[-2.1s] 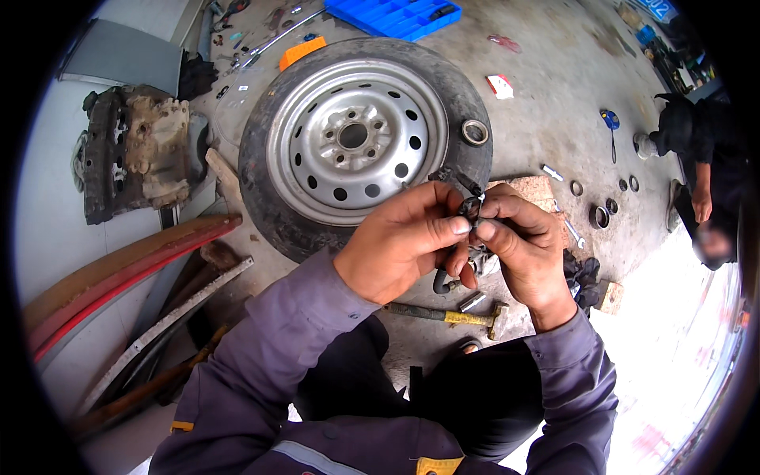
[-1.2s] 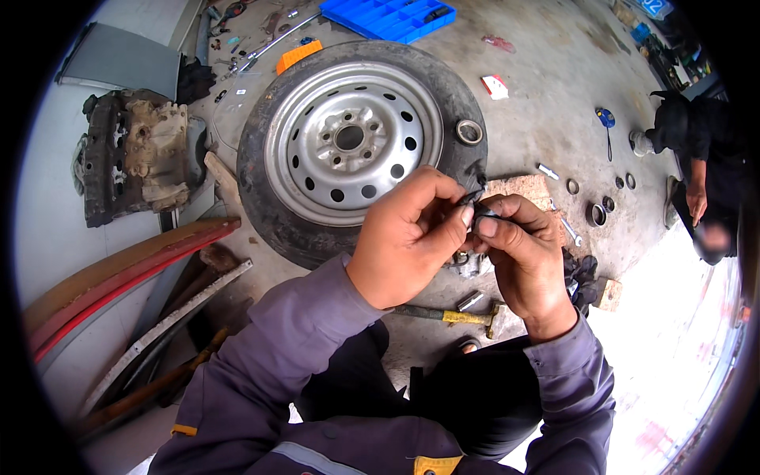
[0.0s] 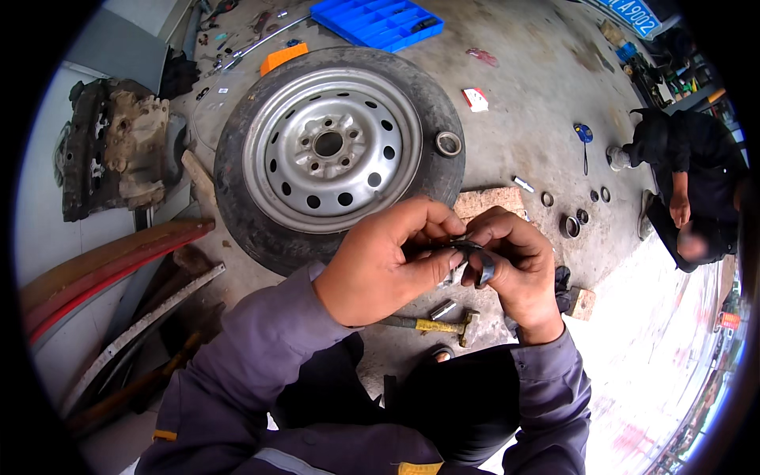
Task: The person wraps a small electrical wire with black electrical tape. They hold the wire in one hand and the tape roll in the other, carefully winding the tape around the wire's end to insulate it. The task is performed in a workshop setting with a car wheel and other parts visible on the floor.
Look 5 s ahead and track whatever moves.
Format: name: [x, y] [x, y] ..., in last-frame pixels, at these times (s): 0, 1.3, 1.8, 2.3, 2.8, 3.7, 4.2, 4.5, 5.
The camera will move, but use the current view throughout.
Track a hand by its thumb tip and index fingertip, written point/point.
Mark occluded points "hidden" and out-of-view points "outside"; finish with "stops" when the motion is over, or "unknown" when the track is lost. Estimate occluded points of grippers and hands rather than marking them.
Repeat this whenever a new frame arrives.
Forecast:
small ring-shaped part with black tape strip: [464, 249] [475, 243] [480, 243] [485, 239] [490, 243] [446, 234] [463, 257] [485, 265] [485, 257]
left hand: [451, 263]/[457, 230] [456, 243]/[460, 239] [471, 242]/[477, 241] [473, 236]/[481, 241] [468, 259]/[482, 252] [433, 244]/[436, 235] [450, 258]/[455, 250] [466, 277]/[474, 261] [477, 268]/[474, 264]
right hand: [469, 265]/[471, 242] [467, 285]/[477, 275] [502, 234]/[481, 242] [483, 258]/[512, 236] [492, 256]/[503, 234] [447, 252]/[471, 230] [477, 274]/[480, 260] [498, 267]/[489, 275] [486, 278]/[497, 247]

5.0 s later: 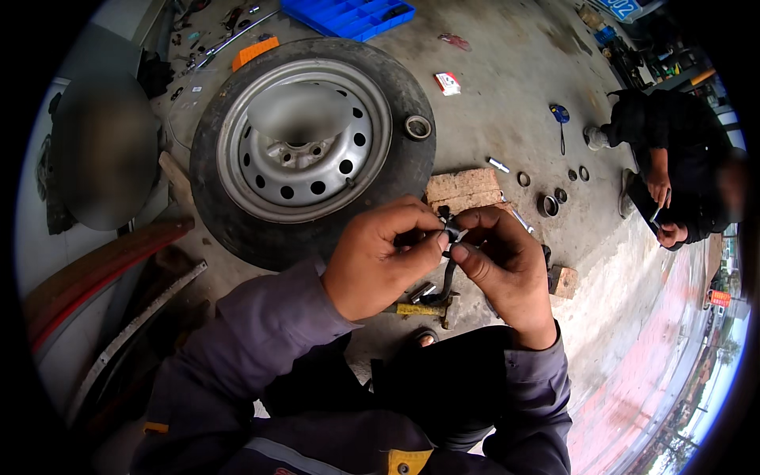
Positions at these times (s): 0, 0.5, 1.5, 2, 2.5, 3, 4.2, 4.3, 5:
small ring-shaped part with black tape strip: [452, 235] [443, 234] [462, 255] [458, 258] [458, 247] [460, 245] [459, 223] [440, 211] [426, 221]
left hand: [444, 246]/[441, 242] [435, 237]/[438, 241] [442, 263]/[449, 261] [441, 276]/[443, 265] [428, 274]/[436, 260] [433, 264]/[447, 241] [441, 226]/[443, 218] [422, 222]/[423, 211] [409, 217]/[411, 211]
right hand: [454, 256]/[465, 225] [449, 250]/[460, 235] [464, 261]/[467, 245] [458, 272]/[462, 254] [452, 261]/[449, 217] [457, 265]/[485, 179] [457, 238]/[471, 228] [433, 228]/[456, 215] [433, 242]/[450, 214]

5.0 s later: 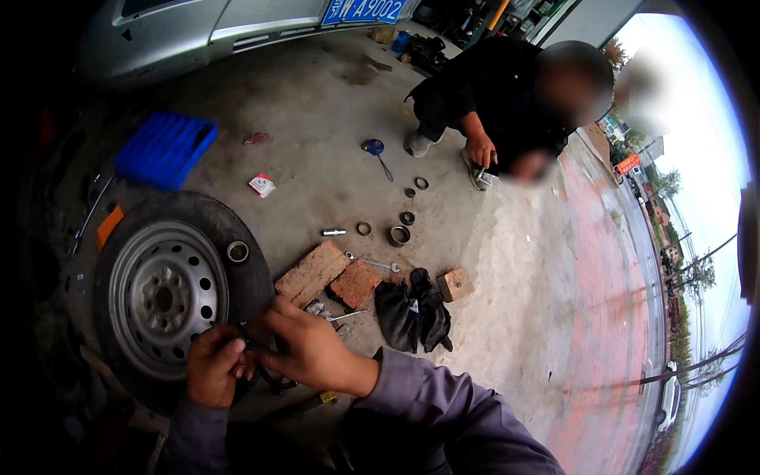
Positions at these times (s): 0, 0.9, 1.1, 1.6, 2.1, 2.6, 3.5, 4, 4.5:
small ring-shaped part with black tape strip: [249, 340] [268, 338] [264, 335] [260, 344] [259, 338] [261, 340] [251, 329] [255, 322] [250, 334]
left hand: [237, 343]/[239, 336] [256, 344]/[259, 339] [257, 342]/[262, 336] [269, 353]/[256, 331] [252, 342]/[253, 341] [253, 338]/[257, 334] [250, 338]/[249, 331] [239, 335]/[249, 324] [242, 342]/[254, 336]
right hand: [262, 353]/[258, 327] [275, 350]/[273, 333] [270, 354]/[273, 332] [274, 354]/[270, 341] [279, 347]/[271, 336] [276, 344]/[276, 335] [260, 337]/[256, 323] [267, 335]/[271, 332] [268, 340]/[261, 326]

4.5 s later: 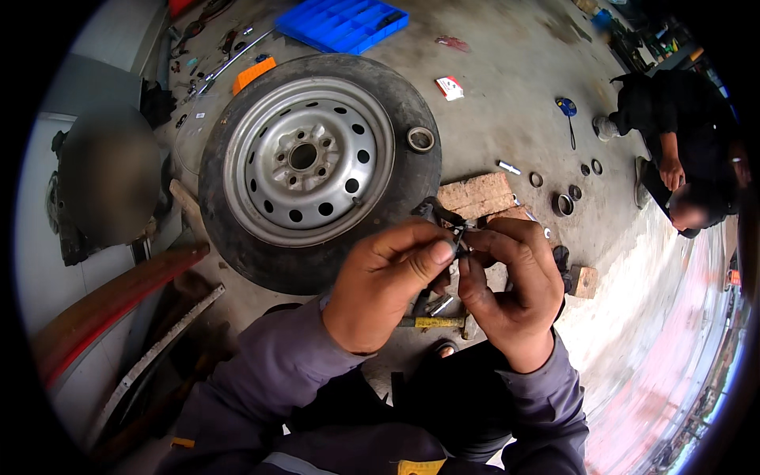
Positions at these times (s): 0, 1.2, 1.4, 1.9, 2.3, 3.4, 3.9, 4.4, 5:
small ring-shaped part with black tape strip: [457, 242] [445, 257] [428, 246] [444, 239] [462, 246] [439, 249] [456, 237] [455, 240] [444, 240]
left hand: [445, 248]/[457, 246] [426, 247]/[434, 249] [412, 232]/[419, 238] [440, 235]/[442, 236] [449, 241]/[453, 245] [434, 241]/[426, 237] [444, 254]/[445, 242] [440, 253]/[460, 247] [425, 236]/[438, 224]
right hand: [471, 258]/[483, 241] [447, 270]/[469, 249] [440, 266]/[459, 245] [449, 266]/[462, 264] [463, 271]/[471, 269] [454, 258]/[455, 252] [465, 251]/[475, 230] [472, 242]/[465, 239] [457, 266]/[470, 250]

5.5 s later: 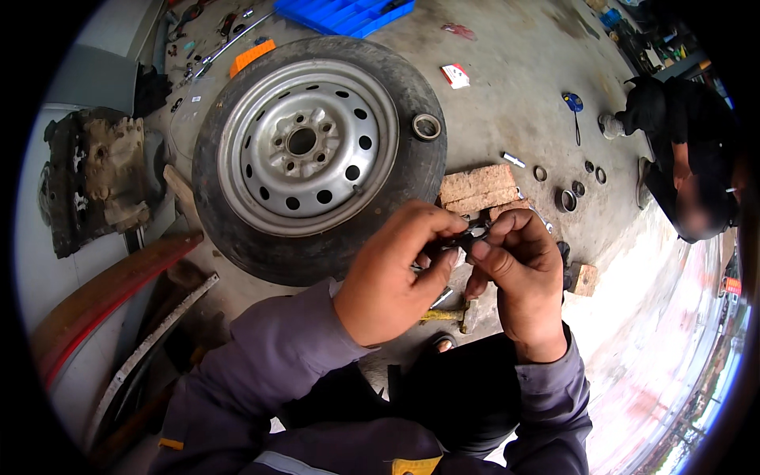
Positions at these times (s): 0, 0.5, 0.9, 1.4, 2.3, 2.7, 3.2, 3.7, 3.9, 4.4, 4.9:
small ring-shaped part with black tape strip: [467, 237] [454, 239] [457, 242] [456, 238] [467, 244] [465, 244] [481, 236] [453, 245] [457, 240] [457, 250] [464, 249]
left hand: [450, 253]/[458, 224] [453, 245]/[445, 245] [452, 243]/[447, 237] [443, 252]/[446, 237] [447, 256]/[459, 239] [446, 251]/[460, 237] [465, 261]/[468, 239] [443, 249]/[444, 249] [445, 240]/[447, 230] [443, 262]/[450, 240] [448, 255]/[463, 240]
right hand: [478, 249]/[493, 229] [463, 256]/[467, 246] [466, 263]/[469, 249] [463, 255]/[468, 240] [469, 269]/[489, 225] [462, 266]/[483, 255] [475, 262]/[478, 251] [465, 263]/[470, 246] [467, 257]/[472, 244] [465, 262]/[478, 250] [470, 268]/[478, 236]

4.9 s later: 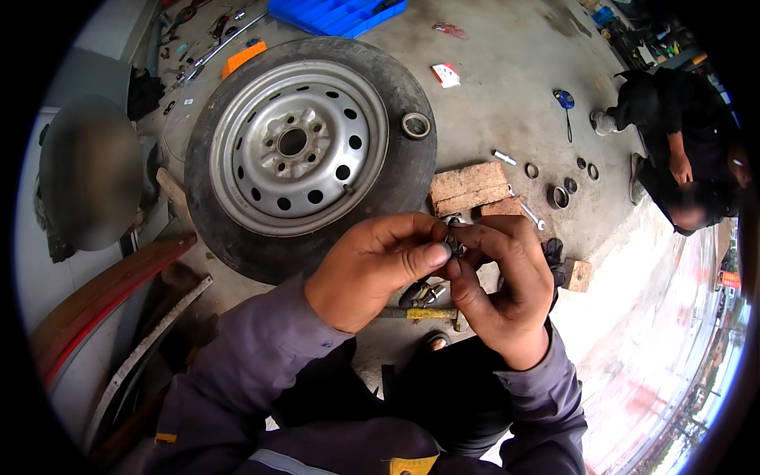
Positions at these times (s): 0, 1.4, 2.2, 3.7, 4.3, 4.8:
small ring-shaped part with black tape strip: [454, 245] [449, 248] [439, 230] [417, 256] [420, 253] [393, 236]
left hand: [437, 250]/[452, 236] [439, 248]/[447, 252] [434, 237]/[425, 236] [402, 256]/[403, 261] [415, 255]/[420, 266] [386, 255]/[391, 236]
right hand: [460, 263]/[467, 230] [460, 257]/[464, 237] [450, 254]/[456, 237] [437, 265]/[429, 238] [436, 258]/[425, 238] [419, 145]/[427, 127]

